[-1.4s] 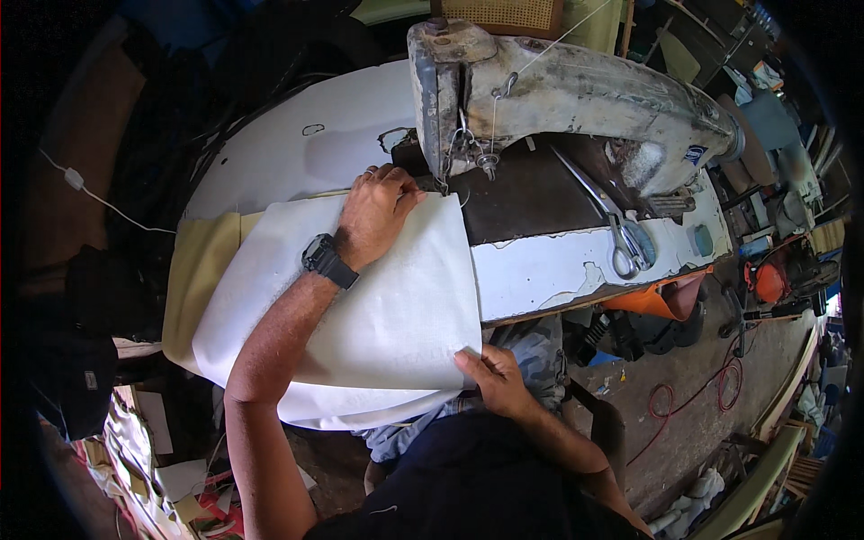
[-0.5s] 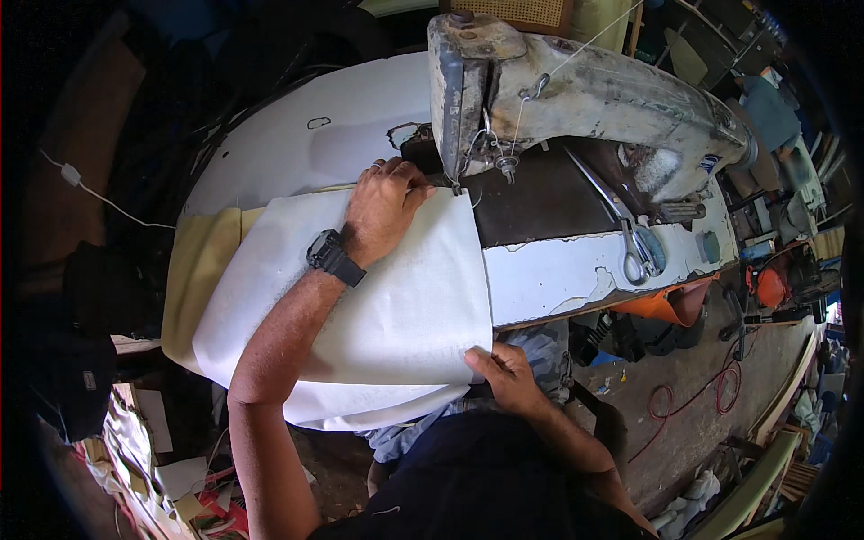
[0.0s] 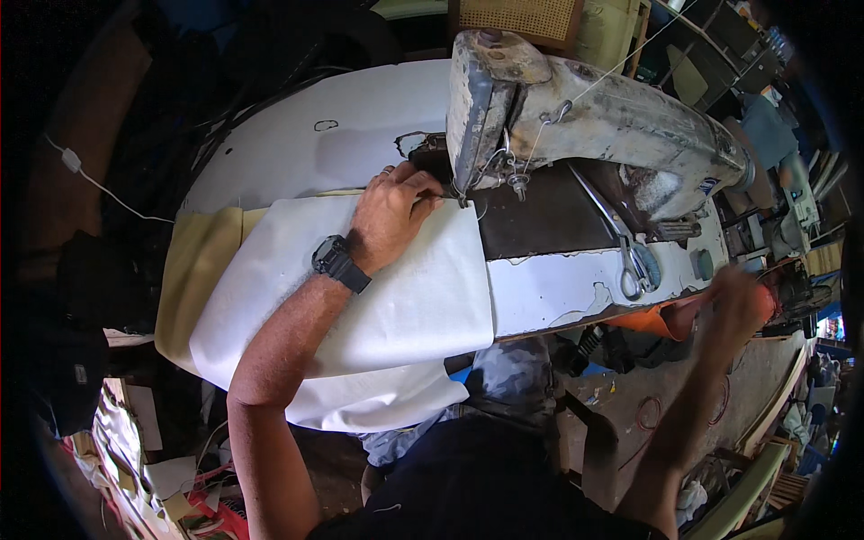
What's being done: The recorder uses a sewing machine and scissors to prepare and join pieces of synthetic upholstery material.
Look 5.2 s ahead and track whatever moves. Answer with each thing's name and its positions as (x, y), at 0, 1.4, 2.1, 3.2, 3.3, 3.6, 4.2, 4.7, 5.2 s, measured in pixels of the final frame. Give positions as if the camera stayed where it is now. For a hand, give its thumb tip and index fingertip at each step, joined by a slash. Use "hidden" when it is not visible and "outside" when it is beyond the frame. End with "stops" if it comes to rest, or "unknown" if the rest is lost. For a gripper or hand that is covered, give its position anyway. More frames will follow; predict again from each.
left hand: (434, 203)/(430, 195) (431, 211)/(448, 203) (422, 208)/(440, 199) (244, 242)/(234, 238) (244, 243)/(234, 238) (244, 245)/(233, 235) (250, 248)/(231, 223) (253, 244)/(239, 221) (409, 261)/(421, 243)
right hand: (716, 271)/(712, 276) (740, 144)/(734, 146) (710, 263)/(697, 256) (458, 375)/(468, 377) (458, 377)/(468, 379) (504, 339)/(499, 324) (489, 336)/(480, 320) (484, 344)/(474, 326) (489, 344)/(481, 324)

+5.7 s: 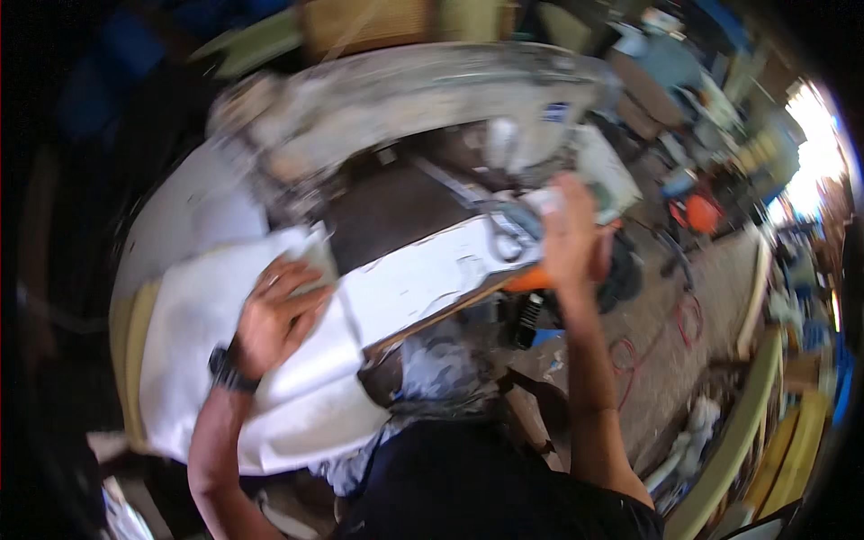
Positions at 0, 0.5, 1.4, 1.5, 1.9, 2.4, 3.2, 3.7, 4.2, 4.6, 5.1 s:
left hand: (312, 314)/(326, 293) (324, 309)/(336, 287) (327, 310)/(340, 289) (329, 314)/(340, 292) (329, 308)/(339, 286) (318, 290)/(330, 271) (331, 367)/(349, 348) (354, 392)/(362, 376) (235, 358)/(224, 333) (148, 368)/(137, 351) (156, 364)/(134, 347)
right hand: (551, 208)/(554, 186) (553, 203)/(551, 172) (553, 197)/(542, 185) (552, 197)/(542, 185) (556, 203)/(554, 171) (553, 208)/(553, 174) (363, 388)/(378, 387) (387, 381)/(383, 366) (374, 346)/(353, 332) (375, 357)/(362, 347) (378, 356)/(360, 337)

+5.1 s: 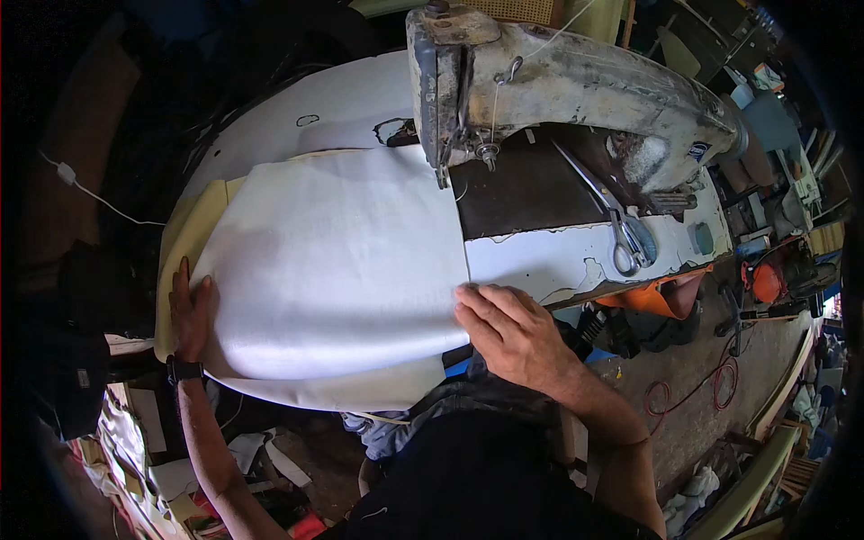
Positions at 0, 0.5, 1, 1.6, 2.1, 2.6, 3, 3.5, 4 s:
white and tan layered upholstery material: (331, 267) (330, 251) (329, 240) (327, 234) (315, 226) (334, 255) (328, 264) (330, 310) (330, 325)
left hand: (206, 281)/(184, 259) (205, 263)/(183, 244) unknown
right hand: (474, 331)/(462, 307) (472, 296)/(462, 273) (467, 261)/(462, 245) (473, 227)/(459, 210) (465, 334)/(472, 324) (445, 368)/(452, 369) (452, 347)/(446, 342) (439, 406)/(437, 404) (455, 429)/(444, 427)

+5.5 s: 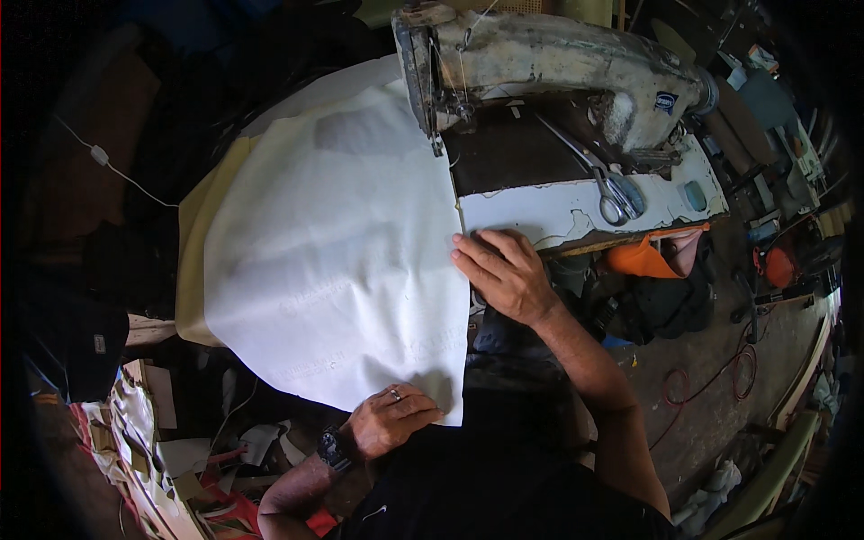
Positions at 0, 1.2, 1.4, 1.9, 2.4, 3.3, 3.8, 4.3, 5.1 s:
white and tan layered upholstery material: (337, 250) (335, 211) (333, 205) (330, 200) (333, 202) (335, 225) (338, 217) (334, 223) (330, 214)
left hand: (422, 422)/(437, 412) (221, 259)/(200, 241) (222, 253)/(202, 237) (224, 236)/(201, 225) (226, 219)/(202, 211) (447, 312)/(456, 293) (437, 314)/(450, 294) (432, 326)/(454, 301) (432, 327)/(456, 305)
right hand: (473, 267)/(459, 253) (476, 267)/(464, 249) (476, 254)/(463, 237) (471, 224)/(458, 208) (470, 196)/(456, 183) (484, 296)/(489, 287) (465, 298)/(469, 307) (501, 277)/(502, 262) (475, 284)/(466, 268)

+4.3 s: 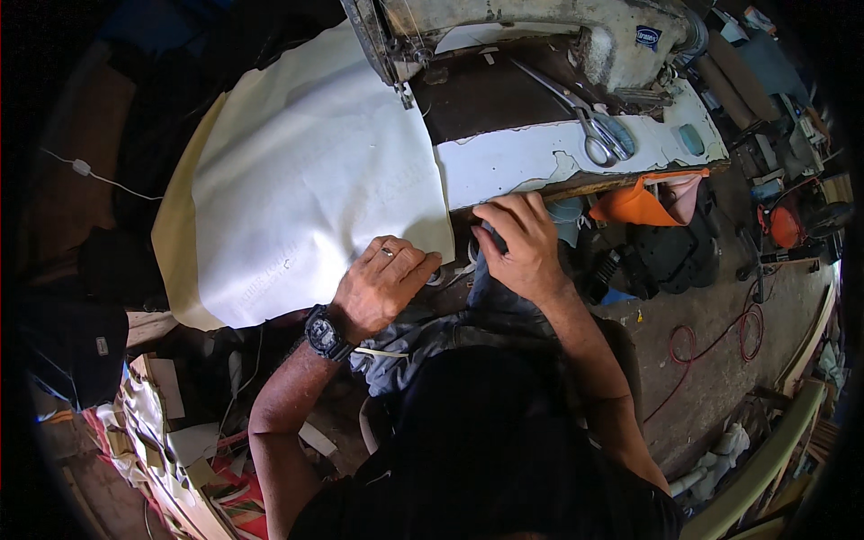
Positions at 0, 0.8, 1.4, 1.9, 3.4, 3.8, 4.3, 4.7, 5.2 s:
white and tan layered upholstery material: (304, 186) (300, 178) (306, 175) (304, 171) (278, 150) (283, 145) stops
left hand: (414, 282)/(434, 254) (414, 284)/(437, 259) (222, 226)/(204, 213) (222, 221)/(204, 208) (363, 177)/(353, 148) (408, 199)/(408, 179) (397, 224)/(403, 182) (397, 230)/(405, 181) (403, 233)/(401, 183)
right hand: (484, 227)/(483, 210) (457, 235)/(445, 219) (458, 243)/(443, 223) (453, 238)/(440, 217) (446, 163)/(432, 155) (450, 169)/(427, 160) (450, 171)/(425, 162) (448, 169)/(424, 160) (449, 171)/(426, 167)

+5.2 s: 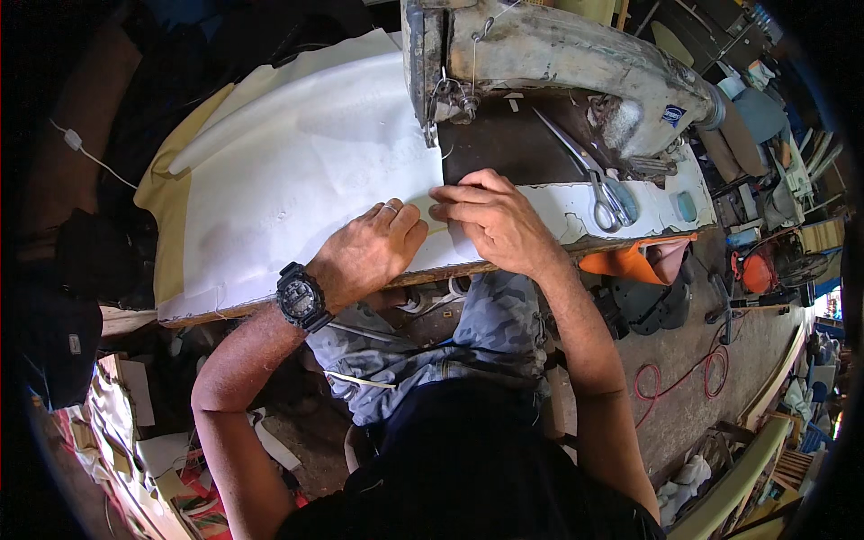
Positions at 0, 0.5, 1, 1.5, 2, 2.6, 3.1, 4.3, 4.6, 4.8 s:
white and tan layered upholstery material: (297, 162) (295, 157) (301, 148) (297, 137) (289, 137) (287, 137) (277, 137) (255, 145) stops
left hand: (407, 272)/(413, 224) (393, 253)/(421, 232) (400, 249)/(428, 230) (403, 217)/(432, 197) (403, 207)/(428, 191) (398, 185)/(425, 172) (394, 162)/(421, 150) (371, 153)/(394, 140) (370, 155)/(393, 143) (364, 159)/(389, 144)
right hand: (462, 218)/(440, 211) (460, 249)/(444, 235) (468, 249)/(445, 229) (459, 231)/(444, 204) (656, 190)/(664, 170) (649, 190)/(655, 164) (650, 189)/(651, 168) (699, 71)/(684, 78) (728, 74)/(707, 70) (721, 80)/(697, 77)

